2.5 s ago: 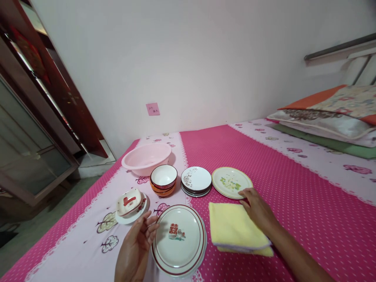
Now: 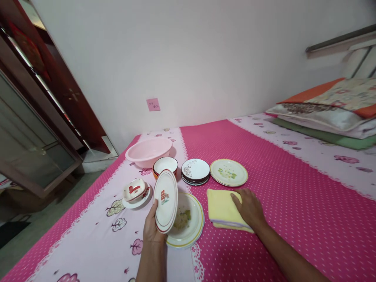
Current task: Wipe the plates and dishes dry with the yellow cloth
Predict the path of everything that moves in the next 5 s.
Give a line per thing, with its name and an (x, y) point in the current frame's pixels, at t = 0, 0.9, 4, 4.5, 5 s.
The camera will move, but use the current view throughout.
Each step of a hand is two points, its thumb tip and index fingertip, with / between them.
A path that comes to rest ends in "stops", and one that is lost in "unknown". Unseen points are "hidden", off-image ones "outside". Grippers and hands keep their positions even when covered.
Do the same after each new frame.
white plate with red rim and red emblem: (166, 201) (97, 262) (185, 195) (183, 196) (187, 197)
yellow cloth: (228, 209) (228, 209) (228, 209) (228, 209) (229, 201)
left hand: (160, 202)/(161, 195) (110, 251)/(113, 234) (172, 199)/(177, 193) (168, 199)/(175, 192) (179, 203)/(181, 193)

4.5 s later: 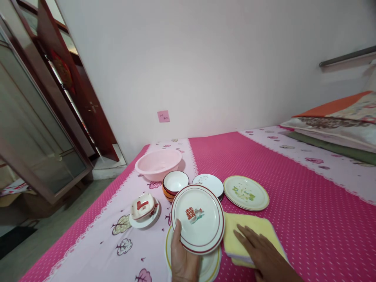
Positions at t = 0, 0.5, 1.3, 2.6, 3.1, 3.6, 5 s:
white plate with red rim and red emblem: (197, 219) (201, 220) (225, 228) (242, 246) (214, 228) (217, 228) (225, 236)
yellow cloth: (251, 238) (251, 230) (221, 244) (227, 229) (249, 218) (223, 253) (221, 254)
left hand: (179, 220)/(188, 212) (191, 227)/(193, 214) (191, 224)/(208, 220) (200, 228)/(218, 218) (188, 222)/(205, 212) (187, 221)/(217, 221) (189, 226)/(216, 225)
right hand: (262, 265)/(235, 233) (241, 218)/(234, 212) (213, 271)/(200, 247) (222, 244)/(204, 231) (247, 230)/(224, 219) (218, 269)/(200, 263) (214, 270)/(197, 258)

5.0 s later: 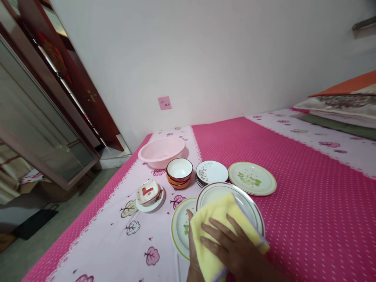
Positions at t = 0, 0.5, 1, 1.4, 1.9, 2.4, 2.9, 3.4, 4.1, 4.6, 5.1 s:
white plate with red rim and red emblem: (230, 219) (247, 233) (261, 244) (230, 220) (214, 208) (234, 226) (230, 222) (243, 239) (220, 212) (228, 231) (213, 214)
yellow cloth: (225, 235) (252, 197) (253, 192) (254, 188) (257, 205) (255, 206) (252, 207) (261, 209) (252, 216) (253, 209) (245, 227)
left hand: (193, 210)/(220, 209) (221, 215)/(232, 212) (227, 221)/(237, 221) (210, 210)/(217, 207) (203, 208)/(205, 204) (214, 211)/(209, 208) (213, 211)/(206, 207) (216, 214)/(213, 211) (205, 209)/(202, 206) (203, 208)/(198, 203) (194, 207)/(193, 203)
right hand: (218, 249)/(201, 239) (250, 209)/(232, 191) unknown

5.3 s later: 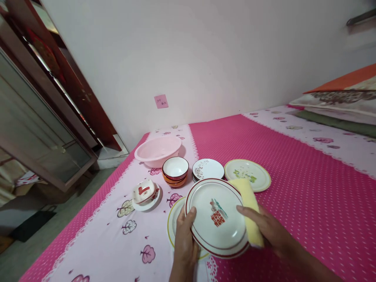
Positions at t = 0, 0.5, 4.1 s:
white plate with red rim and red emblem: (217, 217) (216, 219) (241, 240)
yellow cloth: (250, 209) (247, 208) (236, 208)
left hand: (197, 206)/(195, 200) (195, 205)/(191, 201) (212, 212)/(228, 206)
right hand: (235, 204)/(230, 205) (234, 204)/(229, 204) (232, 227)/(224, 198)

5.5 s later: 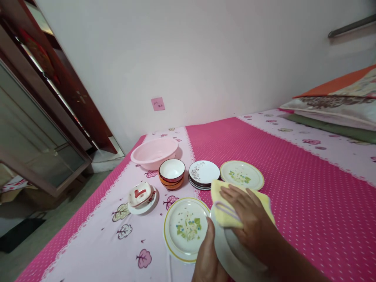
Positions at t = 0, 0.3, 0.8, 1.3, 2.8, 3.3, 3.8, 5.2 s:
white plate with red rim and red emblem: (244, 243) (224, 224) (201, 213) hidden (225, 215) (231, 222) (233, 220) (196, 203)
yellow cloth: (240, 206) (240, 202) (227, 232) (228, 220) (228, 234) (256, 202) (229, 232) hidden
left hand: (209, 214)/(228, 207) (191, 211)/(212, 202) (177, 208)/(195, 201) unknown
right hand: (230, 217)/(219, 194) (238, 202)/(232, 182) (231, 244)/(213, 224) (225, 236)/(208, 217) (218, 252)/(204, 231) (251, 213)/(232, 201) (216, 249)/(204, 240) unknown

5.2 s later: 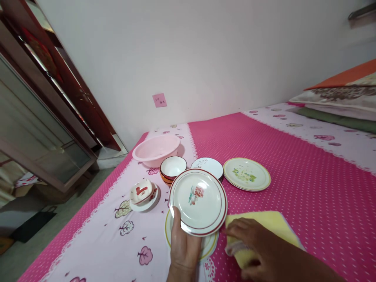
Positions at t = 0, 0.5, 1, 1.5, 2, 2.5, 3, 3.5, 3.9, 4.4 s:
white plate with red rim and red emblem: (198, 201) (207, 201) (229, 219) (212, 199) (243, 179) (250, 177) (251, 177) (249, 175) (246, 172) (246, 172)
left hand: (176, 207)/(187, 195) (188, 208)/(196, 201) (210, 219)/(210, 207) (206, 210)/(203, 195) (215, 219)/(221, 206) (216, 220)/(225, 213) (217, 220)/(225, 214) (216, 219)/(225, 214) (217, 220)/(225, 214) (220, 221)/(227, 216)

